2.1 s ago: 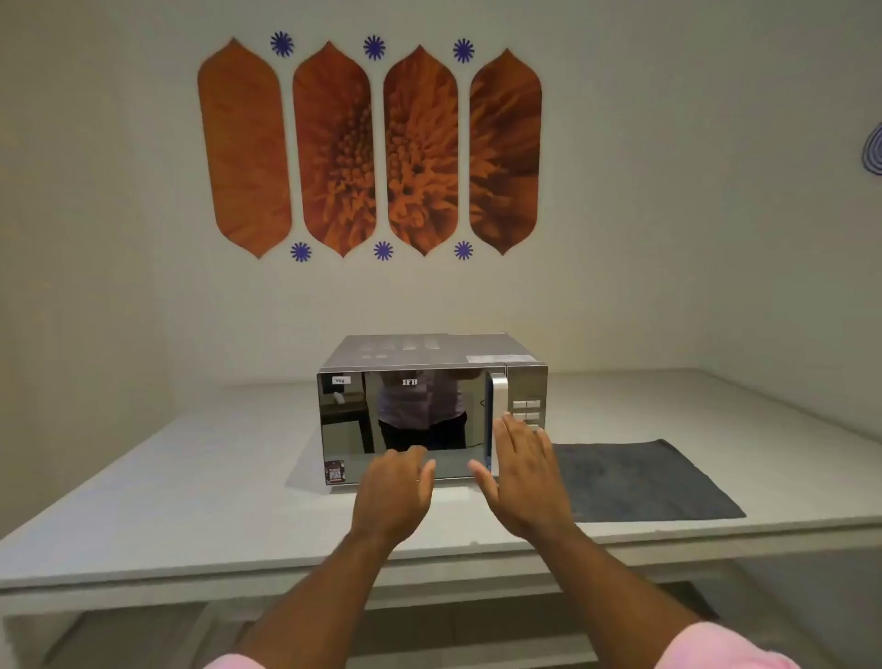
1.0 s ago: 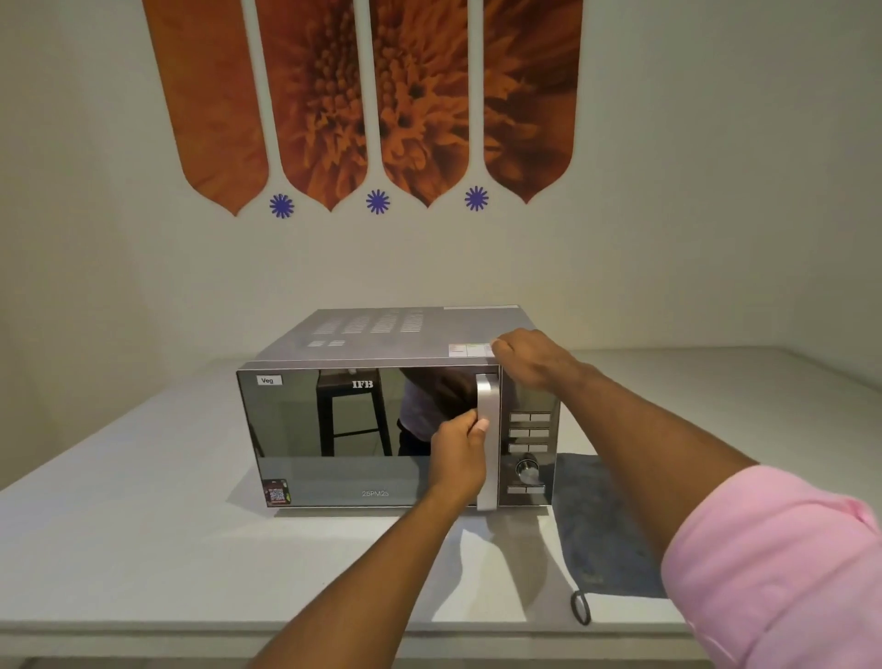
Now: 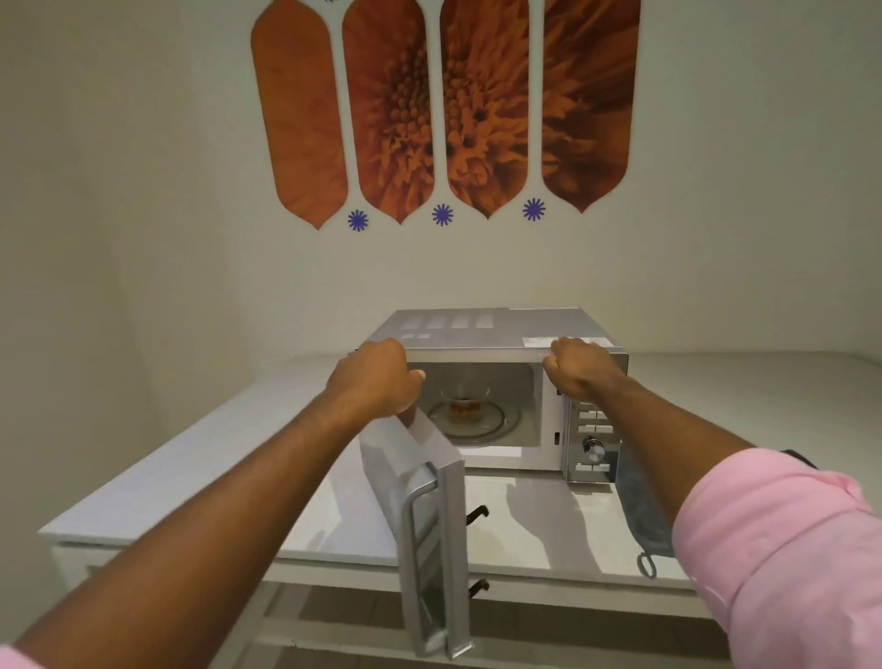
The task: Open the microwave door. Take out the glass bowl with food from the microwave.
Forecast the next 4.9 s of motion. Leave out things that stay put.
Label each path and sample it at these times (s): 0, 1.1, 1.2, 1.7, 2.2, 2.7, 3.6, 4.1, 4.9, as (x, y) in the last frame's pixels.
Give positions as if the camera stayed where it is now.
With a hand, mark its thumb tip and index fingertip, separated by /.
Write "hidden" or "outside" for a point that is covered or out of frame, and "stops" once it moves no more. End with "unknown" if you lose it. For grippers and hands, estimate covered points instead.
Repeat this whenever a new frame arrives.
microwave door: (400, 490) (306, 506) (299, 504) (278, 491) stops
glass bowl with food: (466, 401) (466, 401) (466, 401) (466, 401) (466, 401) (467, 408) (466, 412) (477, 421) (635, 475)
left hand: (416, 371)/(396, 388) (382, 414)/(357, 418) (388, 426)/(352, 422) (419, 442)/(362, 388) (462, 422)/(437, 409) (446, 389)/(452, 393) (443, 397)/(448, 391) (444, 404)/(459, 409) (583, 441)/(601, 458)
right hand: (551, 353)/(559, 358) (547, 370)/(557, 347) (545, 371)/(557, 345) (531, 393)/(551, 352) (496, 410)/(498, 409) (482, 380)/(477, 391) (485, 382)/(474, 391) (494, 402)/(493, 402) (660, 480)/(665, 460)

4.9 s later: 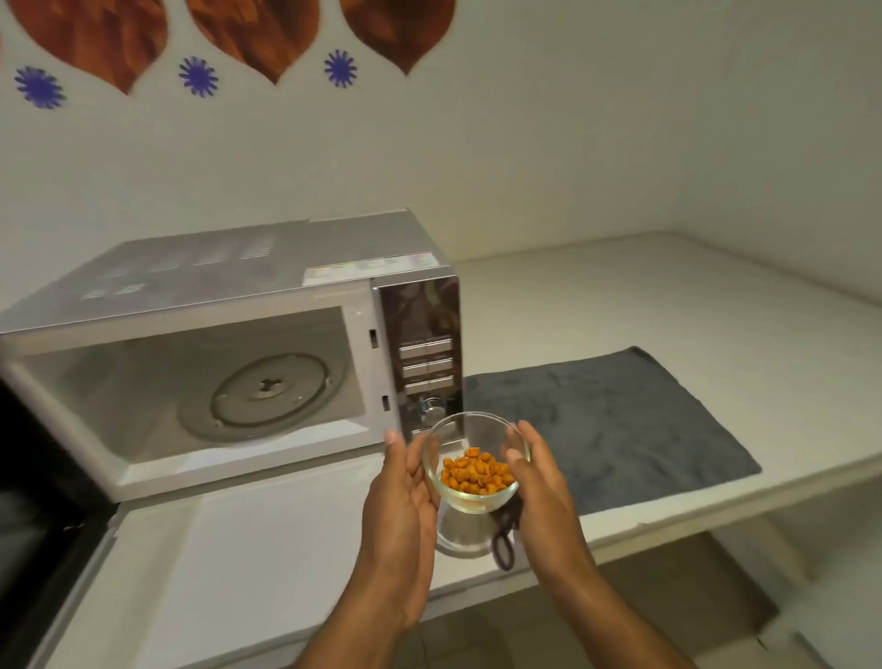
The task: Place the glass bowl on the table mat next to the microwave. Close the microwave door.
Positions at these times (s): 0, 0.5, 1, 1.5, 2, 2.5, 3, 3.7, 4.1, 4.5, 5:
microwave door: (28, 531) (28, 531) (28, 531) (28, 531) (28, 531) (28, 531) (73, 551) (207, 510) (276, 439) (288, 398) (287, 385)
glass bowl with food: (475, 462) (588, 403) (590, 401) (591, 434) stops
left hand: (398, 431)/(434, 432) (528, 373)/(575, 389) (537, 373)/(573, 390) (535, 387)/(582, 402) (497, 413)/(494, 383) (127, 406)/(120, 335) outside outside (46, 415)/(57, 434) (127, 410)/(142, 314) (177, 395)/(177, 299)
right hand: (510, 448)/(515, 414) (618, 398)/(624, 384) (618, 402)/(631, 392) (624, 401)/(645, 391) (551, 378)/(587, 343) (304, 304)/(345, 241) (320, 341)/(345, 274) (324, 324)/(350, 275) (295, 273)/(349, 288) (260, 292)/(338, 311) (334, 306)/(362, 319)

